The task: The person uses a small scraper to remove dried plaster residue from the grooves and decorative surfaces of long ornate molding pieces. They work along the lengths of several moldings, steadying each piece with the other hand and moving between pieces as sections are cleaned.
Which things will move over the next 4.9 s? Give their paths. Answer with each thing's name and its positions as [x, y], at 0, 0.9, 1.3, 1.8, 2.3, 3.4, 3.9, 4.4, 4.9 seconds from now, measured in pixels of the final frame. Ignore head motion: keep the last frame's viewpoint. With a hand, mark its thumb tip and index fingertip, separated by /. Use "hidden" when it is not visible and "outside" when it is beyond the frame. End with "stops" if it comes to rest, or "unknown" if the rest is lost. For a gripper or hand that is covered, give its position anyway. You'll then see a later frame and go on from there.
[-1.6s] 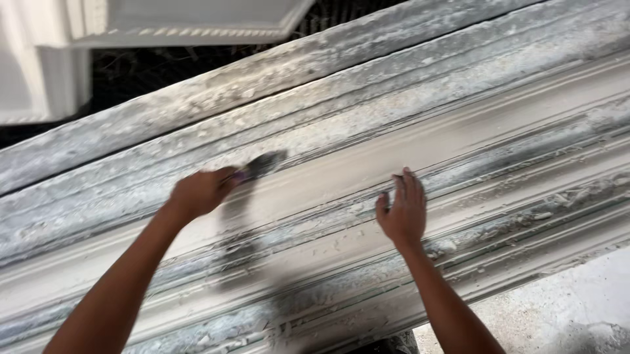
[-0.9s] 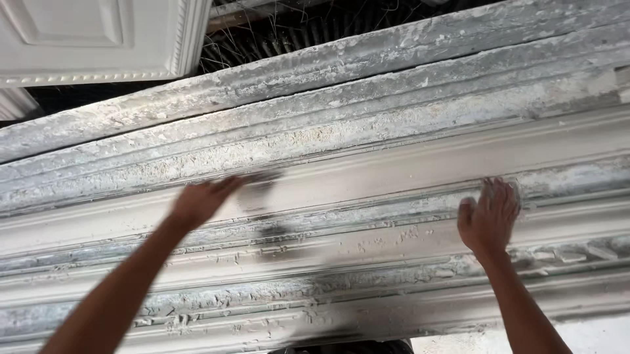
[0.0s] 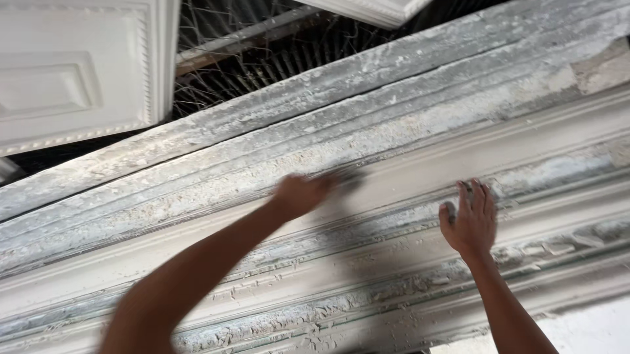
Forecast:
small metal scraper: [335, 182] [357, 153] [395, 141] [407, 140] [408, 153] [456, 130] [587, 91] [513, 156] outside
left hand: [329, 193]/[339, 174] [351, 158]/[347, 150] [393, 147]/[393, 131] [394, 152]/[396, 134] [398, 158]/[414, 142] [428, 145]/[451, 125] [581, 89]/[577, 87] [511, 175]/[500, 153] outside
right hand: [446, 205]/[461, 182] [445, 204]/[460, 181] [526, 195]/[538, 171] [592, 155]/[613, 128] [585, 156]/[610, 130] [588, 155]/[610, 130] [589, 158]/[614, 133] [614, 159]/[629, 137] [331, 301]/[330, 296]

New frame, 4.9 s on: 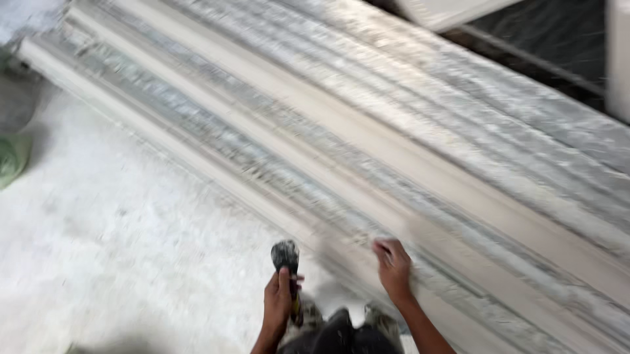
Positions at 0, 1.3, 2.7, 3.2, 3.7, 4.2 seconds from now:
small metal scraper: [289, 273] [151, 44] [108, 32] outside [124, 14] [163, 41]
left hand: [284, 265]/[299, 274] [131, 46]/[132, 28] [108, 37]/[122, 47] outside [113, 6]/[132, 16] [150, 32]/[166, 40]
right hand: [376, 245]/[378, 242] [150, 51]/[155, 42] [94, 54]/[106, 28] [203, 124]/[219, 116] [199, 122]/[217, 118] [228, 106]/[244, 106]

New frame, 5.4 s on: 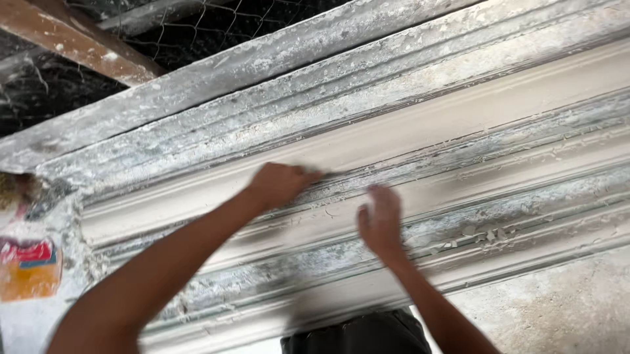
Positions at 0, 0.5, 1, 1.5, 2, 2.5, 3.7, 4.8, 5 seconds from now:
small metal scraper: [317, 176] [253, 208] [319, 192] [356, 180] [531, 125] [461, 123] [512, 127] [591, 106] outside
left hand: [305, 184]/[319, 175] [235, 234]/[251, 206] [305, 199]/[323, 183] [336, 190]/[359, 172] [520, 128]/[518, 125] [462, 132]/[442, 132] [495, 134]/[509, 120] [573, 117]/[583, 101] outside
right hand: [364, 206]/[370, 189] [458, 159]/[467, 150] [465, 160]/[471, 148] [466, 163]/[468, 156] [471, 176]/[471, 165] [600, 118]/[606, 106] [612, 118]/[607, 115] outside outside

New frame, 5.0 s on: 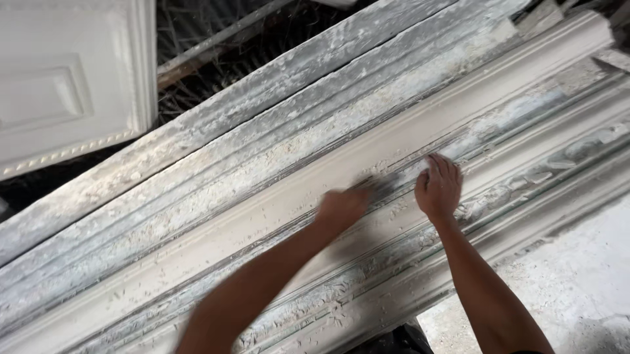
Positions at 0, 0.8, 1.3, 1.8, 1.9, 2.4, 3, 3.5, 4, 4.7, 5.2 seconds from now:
small metal scraper: [368, 191] [429, 152] [414, 160] [429, 151] [417, 157] [419, 158] [439, 144] [449, 134] [448, 135] [408, 222] outside
left hand: [361, 201]/[364, 195] [415, 161]/[415, 154] [405, 173]/[402, 161] [403, 172]/[413, 155] [403, 173]/[413, 156] [407, 170]/[417, 153] [437, 156]/[436, 141] [433, 147]/[440, 137] [442, 147]/[443, 137] [416, 235]/[395, 222] outside
right hand: [426, 169]/[427, 153] [415, 180]/[417, 171] [512, 112]/[519, 84] [506, 116]/[509, 90] [505, 117]/[508, 92] [506, 114]/[509, 92] [517, 114]/[514, 98] [519, 115]/[515, 102] [549, 123]/[543, 112] [522, 131]/[519, 118] [308, 327]/[307, 325]

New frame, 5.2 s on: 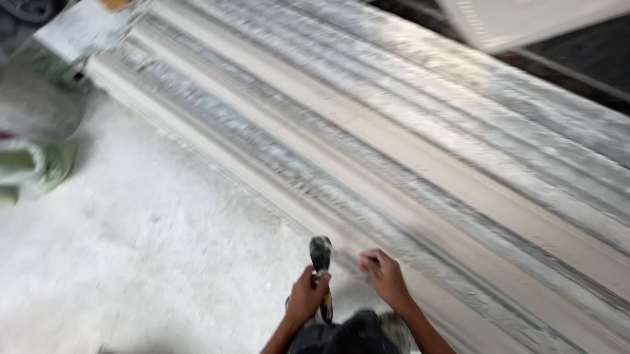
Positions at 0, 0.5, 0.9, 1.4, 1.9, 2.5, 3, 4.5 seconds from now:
small metal scraper: [322, 272] [219, 210] [193, 105] [226, 89] [203, 80] [168, 47] [182, 51] [218, 84]
left hand: [327, 272]/[323, 270] [216, 211]/[222, 220] [173, 112]/[161, 96] [220, 92]/[221, 90] [197, 80]/[199, 79] [159, 52]/[170, 52] [173, 48]/[185, 50] [212, 85]/[219, 86]
right hand: [365, 260]/[363, 258] [222, 227]/[219, 201] [195, 114]/[195, 98] [223, 94]/[229, 86] [196, 84]/[207, 80] [167, 57]/[178, 72] [240, 144]/[256, 140] [243, 140]/[262, 143]

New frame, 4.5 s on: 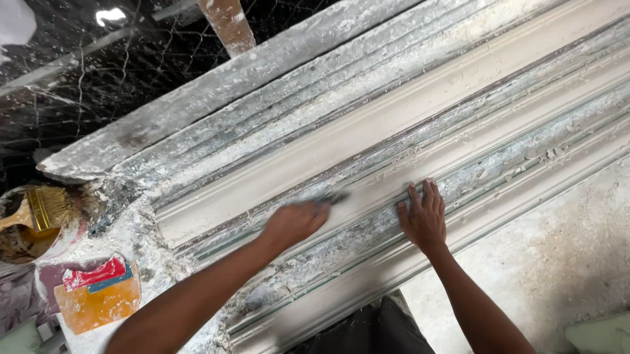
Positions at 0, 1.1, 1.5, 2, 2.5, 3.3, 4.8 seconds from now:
small metal scraper: [325, 203] [308, 196] [340, 179] [338, 180] [318, 179] [391, 159] [448, 135]
left hand: [321, 211]/[331, 202] [299, 210]/[305, 196] [332, 184]/[330, 183] [339, 187]/[340, 177] [315, 190]/[316, 179] [375, 172]/[382, 159] [435, 152]/[446, 136]
right hand: [402, 203]/[413, 183] [404, 203]/[414, 184] [401, 206]/[412, 187] [393, 208]/[405, 189] [474, 172]/[485, 152] [479, 164]/[491, 141] [485, 162]/[495, 141]

